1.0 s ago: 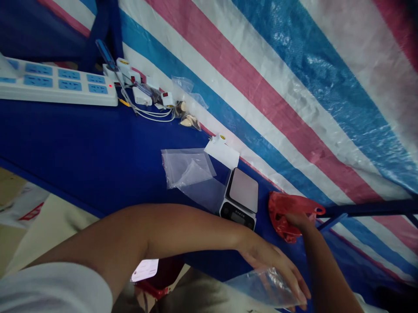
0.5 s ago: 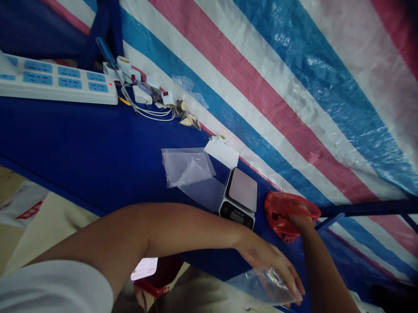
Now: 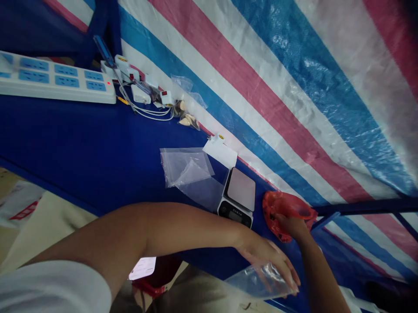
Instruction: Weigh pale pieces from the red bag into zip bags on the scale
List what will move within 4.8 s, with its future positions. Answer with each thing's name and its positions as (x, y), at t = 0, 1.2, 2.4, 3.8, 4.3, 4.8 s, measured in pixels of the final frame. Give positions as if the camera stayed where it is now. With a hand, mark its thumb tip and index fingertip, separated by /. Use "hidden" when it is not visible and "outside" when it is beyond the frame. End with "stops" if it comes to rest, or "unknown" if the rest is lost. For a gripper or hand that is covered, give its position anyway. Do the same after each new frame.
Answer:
handful of pale pieces: hidden (329, 231) (263, 277) (251, 293) (252, 291) (253, 288)
left hand: (298, 292)/(300, 288) (288, 291)/(296, 271) (292, 286)/(296, 267) (291, 289)/(295, 276) (286, 289)/(294, 272) (292, 288)/(292, 267)
right hand: (276, 211)/(277, 211) (337, 217)/(331, 224) (296, 243)/(294, 233) (280, 222)/(281, 210) (281, 220)/(280, 217) (293, 226)/(291, 226)

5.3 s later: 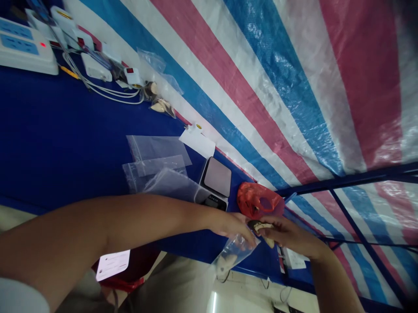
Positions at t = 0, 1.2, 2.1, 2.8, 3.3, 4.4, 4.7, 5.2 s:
clear zip bag: (233, 253) (235, 242) (225, 191) (226, 188) (241, 175) (225, 182) (226, 183) (240, 165)
handful of pale pieces: (263, 229) (274, 211) (241, 233) (244, 218) (264, 196) (241, 230) (242, 216) (258, 173)
left hand: (256, 254)/(259, 241) (257, 235)/(268, 228) (248, 159)/(247, 161) (214, 136)/(212, 139) (214, 136)/(211, 139) stops
right hand: (258, 231)/(256, 235) (273, 210)/(268, 207) (244, 226)/(246, 231) (242, 199)/(238, 205) (263, 177)/(255, 184) (236, 220)/(239, 227) (250, 199)/(236, 204) (266, 154)/(257, 160)

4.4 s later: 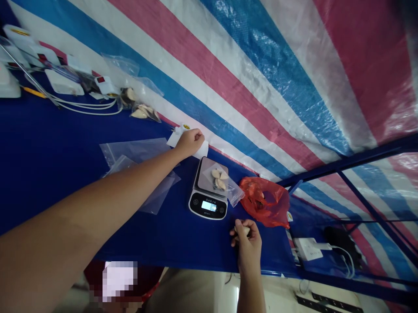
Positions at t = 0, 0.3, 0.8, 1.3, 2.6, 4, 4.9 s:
clear zip bag: (222, 182) (223, 182) (233, 161) (219, 176) (222, 180) (225, 180) (225, 176)
handful of pale pieces: (244, 230) (241, 216) (251, 169) (238, 236) hidden (241, 189) (262, 193)
left hand: (202, 138)/(201, 141) (202, 138)/(202, 141) (203, 139)/(201, 142) (203, 139)/(202, 142) (220, 168)/(217, 165) (219, 168)/(219, 167) (219, 162)/(218, 160)
right hand: (236, 221)/(242, 227) (248, 198)/(235, 203) (256, 146)/(248, 154) (244, 220)/(237, 222) (226, 188)/(222, 190) (231, 183)/(229, 183) (259, 189)/(258, 192)

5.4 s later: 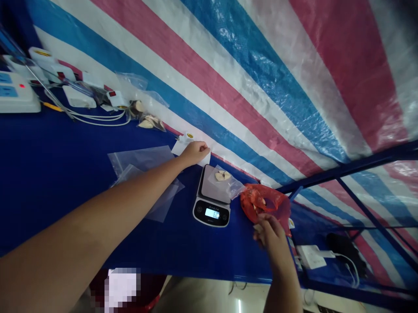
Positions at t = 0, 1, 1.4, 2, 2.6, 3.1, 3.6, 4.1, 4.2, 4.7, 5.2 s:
clear zip bag: (226, 181) (231, 188) (231, 192) (239, 185) (250, 179) (246, 177) (245, 177) (249, 178) (249, 181) (245, 183) (232, 178)
handful of pale pieces: (259, 229) (240, 199) (243, 194) (247, 185) hidden hidden hidden hidden hidden hidden hidden
left hand: (209, 151)/(205, 154) (233, 183)/(232, 180) (233, 193)/(237, 193) (256, 177)/(251, 177) (238, 181)/(240, 177) (233, 169)/(232, 167) (236, 163)/(232, 164) (241, 176)/(241, 179) (240, 179)/(243, 179) (242, 184)/(243, 183) (236, 174)/(229, 168)
right hand: (257, 216)/(258, 218) (246, 193)/(249, 192) (246, 187)/(249, 188) (249, 186)/(250, 182) (265, 168)/(263, 174) (262, 168)/(259, 175) (267, 174)/(266, 180) (270, 174)/(263, 176) (271, 174)/(264, 175) (265, 172)/(260, 177) (247, 177)/(246, 181)

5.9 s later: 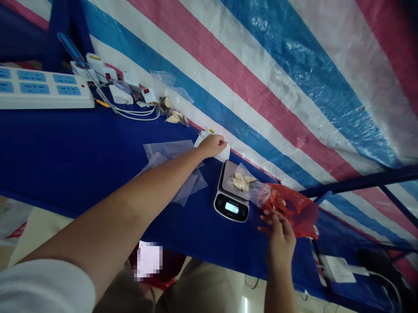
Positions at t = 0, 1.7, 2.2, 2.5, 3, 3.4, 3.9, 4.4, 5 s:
clear zip bag: (248, 186) (248, 186) (248, 186) (248, 186) (248, 186) (248, 186) (248, 186) (238, 180) (238, 180)
small pale piece: hidden hidden hidden hidden (292, 212) (270, 205) (267, 196) (252, 185) (251, 186)
left hand: (226, 144)/(222, 149) (224, 149)/(221, 152) (224, 149)/(221, 152) (224, 150)/(221, 152) (223, 150)/(221, 153) (223, 150)/(220, 153) (234, 156)/(223, 156) (233, 153)/(222, 156) (235, 158)/(223, 158)

